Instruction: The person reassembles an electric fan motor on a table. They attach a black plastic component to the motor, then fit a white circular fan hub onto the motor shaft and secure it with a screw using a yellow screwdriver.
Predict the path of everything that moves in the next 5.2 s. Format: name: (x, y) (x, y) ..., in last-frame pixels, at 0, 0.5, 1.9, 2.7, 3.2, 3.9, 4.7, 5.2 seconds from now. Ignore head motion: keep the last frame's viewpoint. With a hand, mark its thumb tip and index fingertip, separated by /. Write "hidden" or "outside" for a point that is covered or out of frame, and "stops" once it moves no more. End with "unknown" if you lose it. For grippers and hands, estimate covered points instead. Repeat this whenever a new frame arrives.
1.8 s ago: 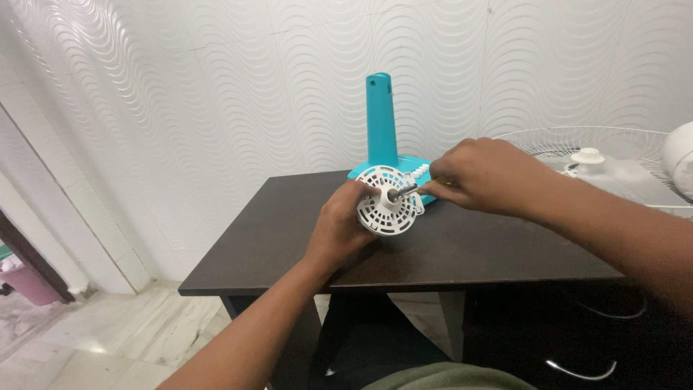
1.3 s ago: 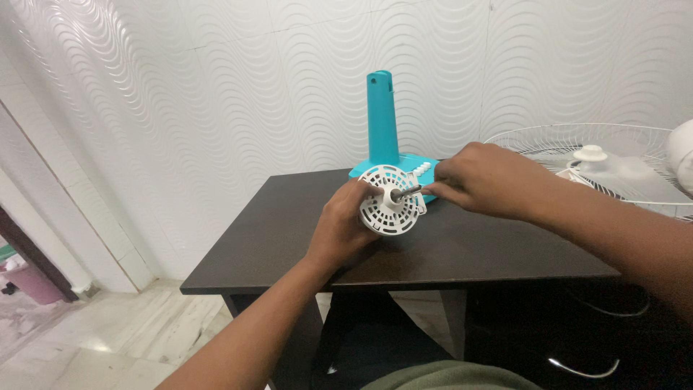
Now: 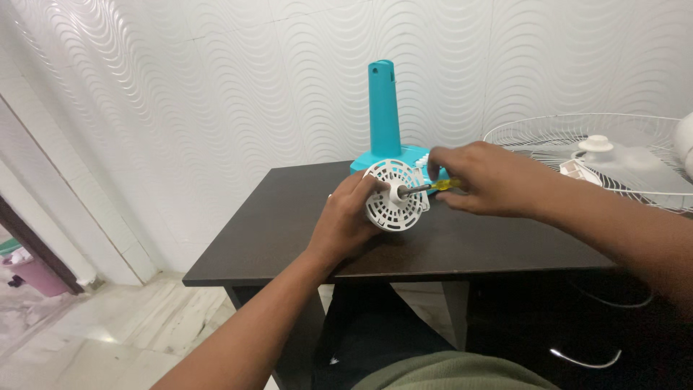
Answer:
fan motor with white round cover: (392, 196) (393, 199) (395, 208) (397, 209) (401, 209) stops
yellow screwdriver: (440, 185) (442, 190) (447, 208) (451, 208) (453, 207) (446, 211) (446, 209) (455, 205)
left hand: (395, 222)/(383, 188) (394, 220)/(387, 192) (395, 224)/(393, 199) (396, 225)/(395, 200) (399, 226)/(399, 201) stops
right hand: (437, 201)/(435, 178) (440, 200)/(446, 193) (445, 214)/(442, 207) (446, 220)/(444, 211) (448, 213)/(440, 200) (458, 227)/(448, 210) (445, 206)/(447, 223) (457, 218)/(440, 202)

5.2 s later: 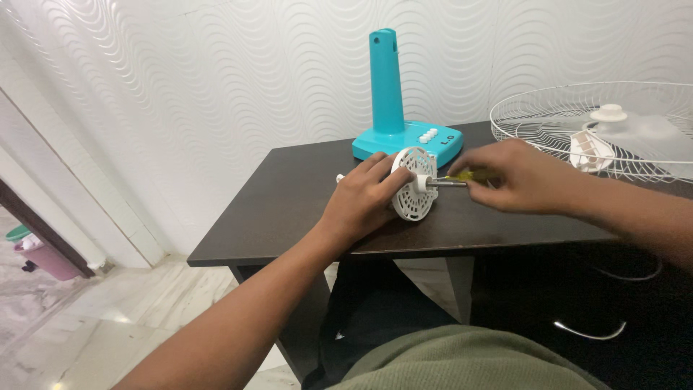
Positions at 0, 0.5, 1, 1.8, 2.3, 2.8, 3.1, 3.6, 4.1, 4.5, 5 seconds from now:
fan motor with white round cover: (408, 184) (406, 186) (385, 164) (365, 155) (365, 155) (365, 155) (367, 156) (371, 156) (381, 165) (387, 169) (390, 172)
yellow screwdriver: (461, 177) (458, 180) (474, 159) (476, 186) stops
small metal screw: hidden hidden hidden hidden hidden (481, 170) (452, 141) (408, 143) (405, 144) (392, 150) (393, 153)
left hand: (407, 204)/(406, 176) (404, 205)/(405, 179) (394, 189)/(370, 154) (389, 175)/(349, 147) (390, 174)/(348, 142) (390, 176)/(338, 125) (391, 177)/(332, 121) (390, 189)/(357, 132) (400, 193)/(362, 135) (401, 193)/(368, 139) (404, 195)/(378, 136)
right hand: (463, 190)/(446, 174) (461, 190)/(450, 181) (466, 165)/(466, 158) (492, 166)/(492, 167) (492, 164)/(479, 162) (497, 165)/(479, 164) (458, 143)/(455, 135) (410, 144)/(408, 139) (414, 146)/(407, 135) (401, 149)/(397, 143) (395, 154)/(399, 146)

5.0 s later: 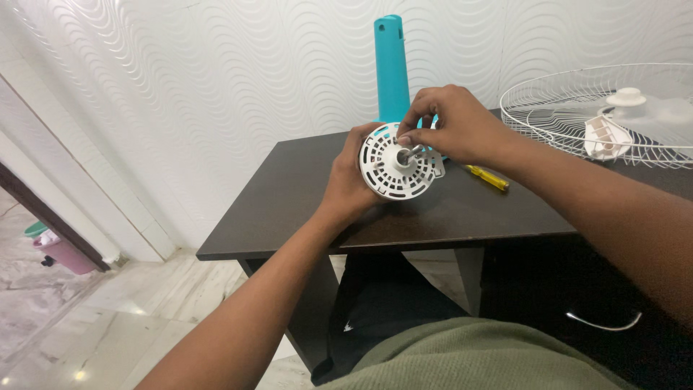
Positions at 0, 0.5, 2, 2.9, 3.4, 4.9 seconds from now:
yellow screwdriver: (483, 174) (483, 174) (474, 171) (440, 134) (436, 138) (442, 138)
left hand: (410, 186)/(383, 126) (411, 184)/(387, 127) (403, 183)/(384, 129) (399, 183)/(385, 130) (395, 183)/(385, 128) (397, 191)/(386, 133)
right hand: (400, 144)/(405, 135) (404, 149)/(403, 144) (477, 185)/(498, 174) (454, 141)/(450, 128) (442, 138)/(446, 135) (435, 151)/(446, 135)

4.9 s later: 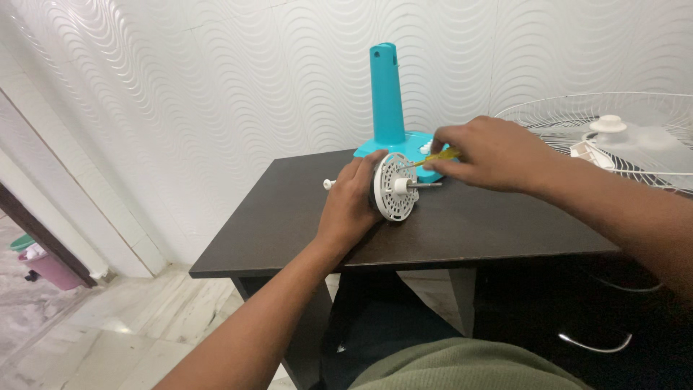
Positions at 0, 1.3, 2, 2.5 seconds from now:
right hand: (432, 170)/(442, 154) (431, 167)/(447, 170) (425, 171)/(428, 161) (429, 168)/(433, 159)

